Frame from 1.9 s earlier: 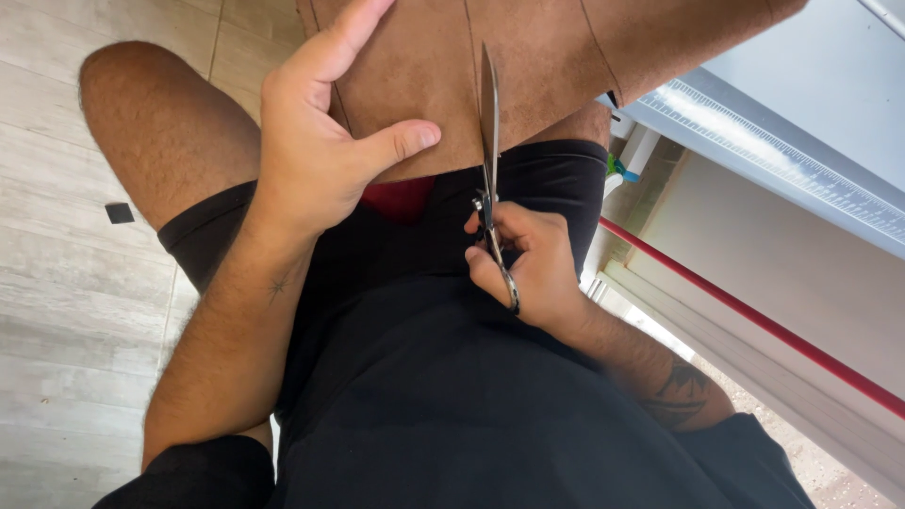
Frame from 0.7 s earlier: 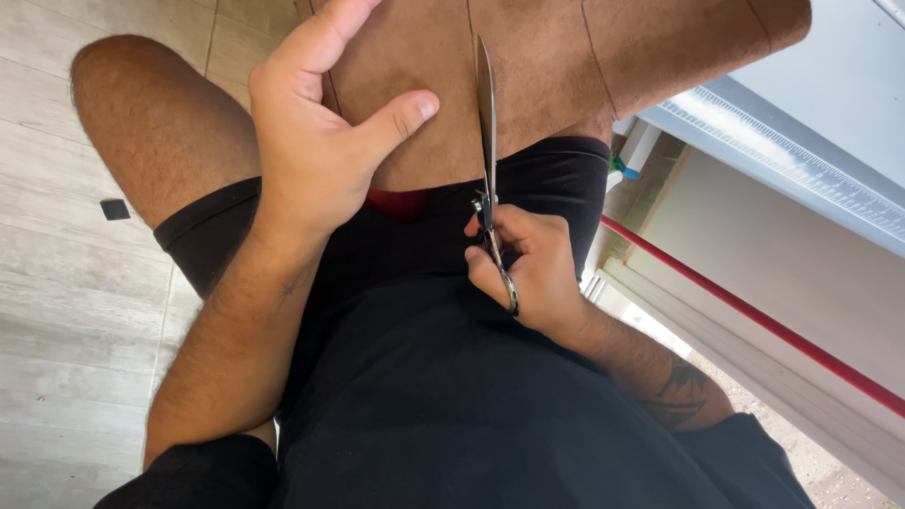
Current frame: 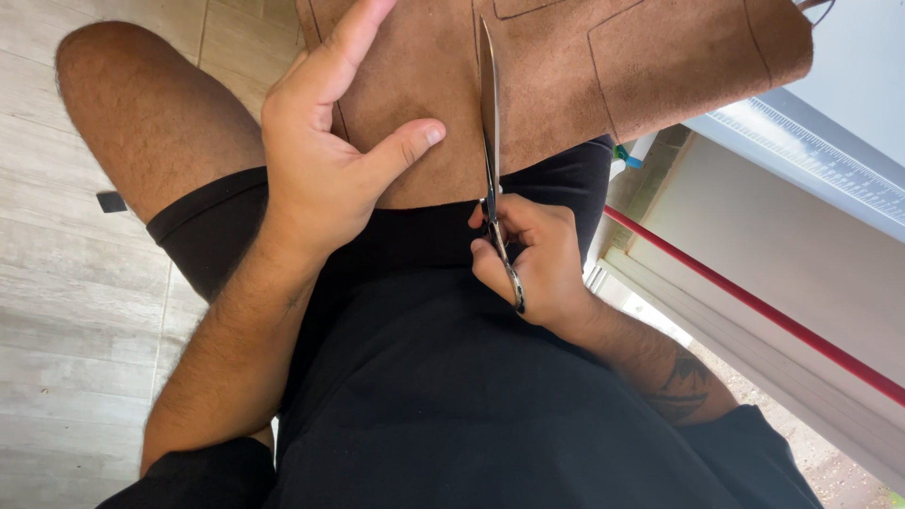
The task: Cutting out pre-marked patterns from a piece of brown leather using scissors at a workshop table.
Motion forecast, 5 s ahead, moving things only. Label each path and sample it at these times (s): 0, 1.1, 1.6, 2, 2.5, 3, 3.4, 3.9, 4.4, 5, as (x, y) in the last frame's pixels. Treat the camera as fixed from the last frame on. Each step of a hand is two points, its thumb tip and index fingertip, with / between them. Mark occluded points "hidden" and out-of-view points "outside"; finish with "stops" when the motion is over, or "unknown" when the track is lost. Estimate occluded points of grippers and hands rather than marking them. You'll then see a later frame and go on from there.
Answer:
large metal scissors: (492, 191) (505, 209) (508, 216) (512, 215) (512, 216) (511, 214) (506, 214) (515, 198) (515, 203) (517, 189)
large irregular brown leather sheet: (601, 71) (610, 85) (613, 93) (615, 92) (615, 100) (617, 100) (619, 95) (619, 93) (619, 89) (613, 83)
rectangular brown leather piece: (413, 88) (435, 113) (439, 119) (441, 121) (450, 140) (449, 141) (446, 111) (452, 120) (455, 123) (459, 134)
left hand: (444, 121)/outside (467, 137)/(416, 18) (470, 148)/(419, 26) (473, 158)/(423, 32) (476, 183)/(427, 61) (476, 182)/(425, 59) (468, 131)/(433, 38) (476, 155)/(420, 37) (476, 162)/(422, 43) (477, 175)/(427, 62)
right hand: (478, 241)/(477, 231) (486, 254)/(499, 255) (493, 258)/(508, 262) (493, 267)/(505, 270) (497, 259)/(511, 264) (499, 260)/(513, 266) (491, 262)/(514, 269) (487, 253)/(504, 250) (492, 253)/(511, 259) (487, 249)/(501, 240)

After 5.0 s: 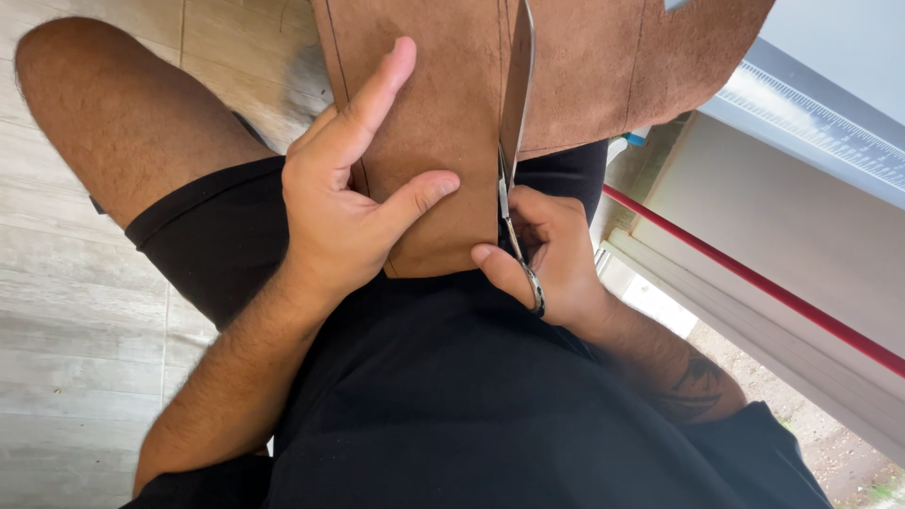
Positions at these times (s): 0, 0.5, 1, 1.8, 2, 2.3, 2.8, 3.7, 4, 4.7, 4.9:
large metal scissors: (505, 181) (502, 192) (498, 199) (499, 195) (496, 196) (491, 197) (499, 182) (508, 177) stops
large irregular brown leather sheet: (601, 64) (591, 63) (586, 57) (585, 69) (579, 70) (577, 70) (577, 67) (582, 63) (585, 71) stops
rectangular brown leather piece: (436, 127) (432, 134) (419, 116) (425, 130) (422, 130) (417, 128) (430, 149) (439, 160) (443, 165) (444, 181) (444, 182)
left hand: (459, 170)/(395, 50) (458, 182)/(394, 66) (456, 136)/(422, 24) (460, 157)/(408, 44) (458, 154)/(404, 40) (455, 154)/(402, 38) (464, 174)/(418, 70) (470, 189)/(428, 85) (472, 194)/(431, 92) (471, 211)/(431, 110) (469, 213)/(430, 113)
right hand: (475, 247)/(491, 235) (471, 247)/(489, 248) (468, 252)/(499, 258) (471, 247)/(485, 244) (474, 249)/(487, 247) (466, 250)/(477, 243) (466, 238)/(482, 232) (469, 235)/(488, 223) (471, 234)/(489, 225) (472, 229)/(490, 218) (477, 223)/(494, 219)

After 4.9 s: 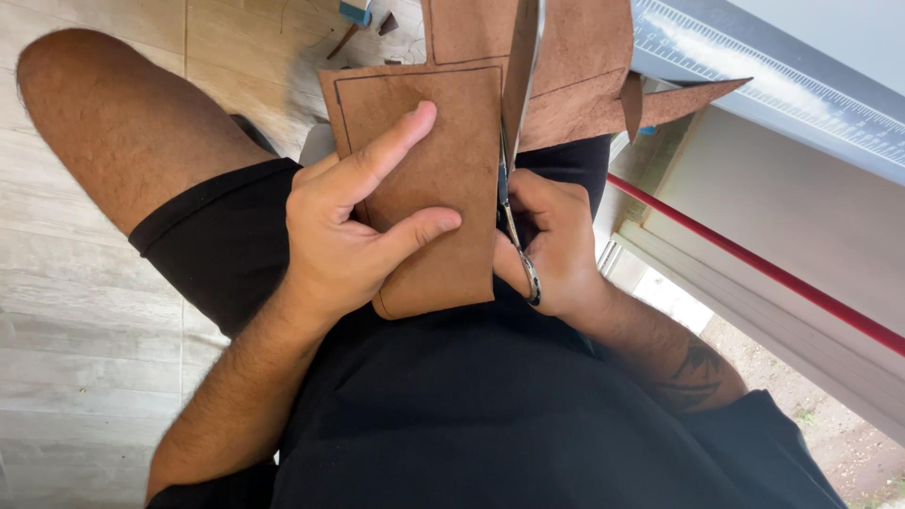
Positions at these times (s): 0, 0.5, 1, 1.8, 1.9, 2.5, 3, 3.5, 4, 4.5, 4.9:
large metal scissors: (505, 173) (508, 175) (514, 160) (529, 164) (543, 172) (561, 233) (560, 244) (558, 247) (559, 244) (564, 253) (563, 259)
large irregular brown leather sheet: (573, 68) (574, 72) (583, 74) (604, 54) (621, 50) (599, 131) (596, 144) (599, 147) (587, 146) (572, 152) (584, 159)
rectangular brown leather piece: (436, 184) (437, 189) (445, 195) (439, 201) (437, 204) (423, 263) (415, 269) (413, 265) (411, 263) (408, 274) (421, 286)
left hand: (463, 214)/(418, 115) (466, 221)/(422, 122) (468, 225)/(429, 126) (465, 241)/(438, 134) (454, 252)/(443, 144) (411, 310)/(471, 217) (403, 312)/(461, 222) (404, 307)/(455, 218) (401, 308)/(453, 219) (394, 316)/(455, 226) (411, 326)/(475, 240)
right hand: (472, 224)/(490, 219) (475, 224)/(488, 216) (472, 211)/(504, 211) (497, 214)/(515, 217) (516, 230)/(520, 216) (571, 293)/(581, 273) (570, 289)/(596, 277) (569, 298)/(595, 283) (573, 287)/(591, 276) (584, 285)/(587, 278) (569, 298)/(588, 289)

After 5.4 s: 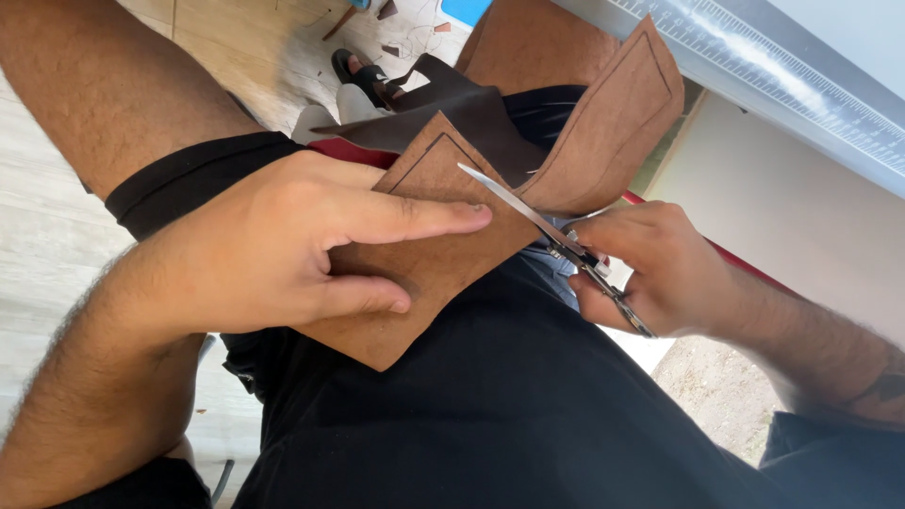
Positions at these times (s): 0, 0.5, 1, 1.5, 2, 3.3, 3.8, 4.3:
large metal scissors: (561, 243) (563, 249) (561, 240) (556, 237) (553, 233) (517, 226) stops
large irregular brown leather sheet: (597, 134) (547, 92) (536, 86) (504, 82) (466, 63) (424, 10) (421, 12) (444, 27)
rectangular brown leather piece: (424, 259) (427, 269) (433, 279) (426, 281) (433, 247) (410, 270) (408, 276) (417, 290)
left hand: (414, 301)/(483, 213) (412, 312)/(488, 231) (409, 320)/(493, 236) (406, 321)/(487, 238) (414, 281)/(412, 223) (465, 148)/(342, 205) (461, 155)/(337, 211) (471, 181)/(353, 225)
right hand: (577, 273)/(580, 261) (571, 287)/(561, 263) (562, 279)/(562, 265) (572, 268)/(560, 246) (563, 271)/(554, 250) (494, 263)/(516, 271) (486, 265)/(509, 280) (489, 265)/(522, 277)

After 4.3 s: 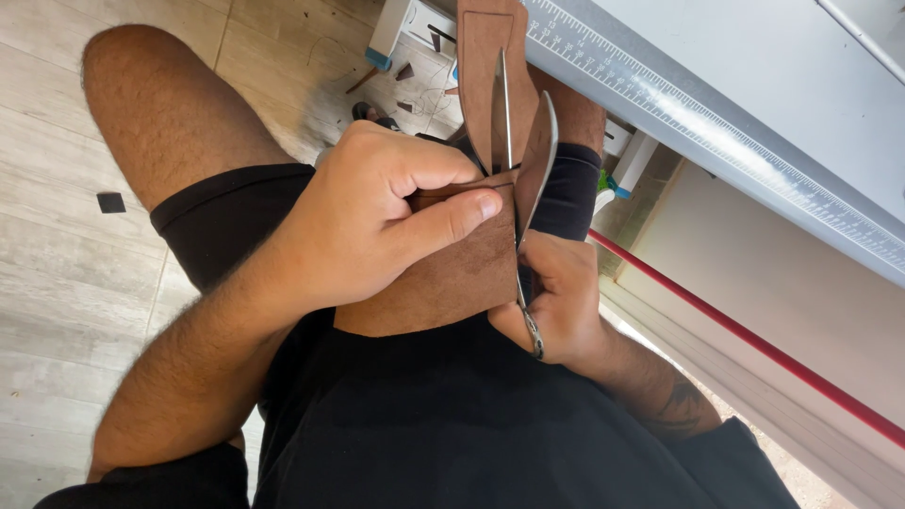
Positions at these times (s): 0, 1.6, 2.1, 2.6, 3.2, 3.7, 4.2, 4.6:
large metal scissors: (520, 247) (607, 271) (688, 315) (650, 293) (684, 258) (599, 208) (519, 200) (615, 318)
large irregular brown leather sheet: (489, 85) (603, 209) outside outside outside stops
rectangular brown leather piece: (450, 276) (485, 367) (572, 338) (561, 318) (568, 292) (438, 194) (388, 162) (185, 108)
left hand: (498, 194)/(404, 221) (573, 352)/(483, 314) unknown
right hand: (498, 279)/(526, 290) (544, 335)/(541, 280) (628, 371)/(616, 315) (598, 350)/(593, 317) (609, 311)/(614, 292) (503, 254)/(520, 221) (458, 250)/(478, 203) (648, 359)/(604, 327)

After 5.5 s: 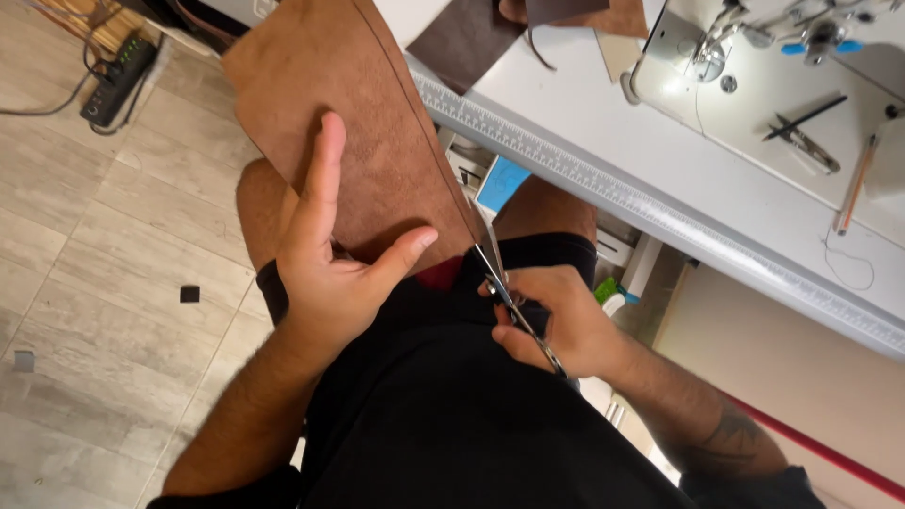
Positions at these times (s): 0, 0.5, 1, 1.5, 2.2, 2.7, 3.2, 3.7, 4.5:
large metal scissors: (503, 290) (507, 286) (507, 283) (507, 295) (509, 308) (503, 309) (500, 299) (501, 311) (502, 311)
rectangular brown leather piece: (361, 134) (382, 153) (386, 152) (388, 166) (387, 177) (389, 171) (403, 184) (392, 187) (393, 194)
left hand: (434, 220)/(326, 127) (448, 229)/(345, 137) (449, 230)/(352, 140) (449, 232)/(346, 139) (451, 241)/(334, 140) (454, 227)/(361, 112) (463, 233)/(377, 135) (450, 224)/(357, 132) (453, 229)/(359, 145)
right hand: (494, 325)/(481, 296) (499, 319)/(493, 300) (498, 318)/(492, 295) (506, 324)/(499, 309) (510, 333)/(502, 319) (501, 333)/(495, 322) (492, 331)/(486, 308) (496, 344)/(487, 319) (495, 338)/(489, 319)

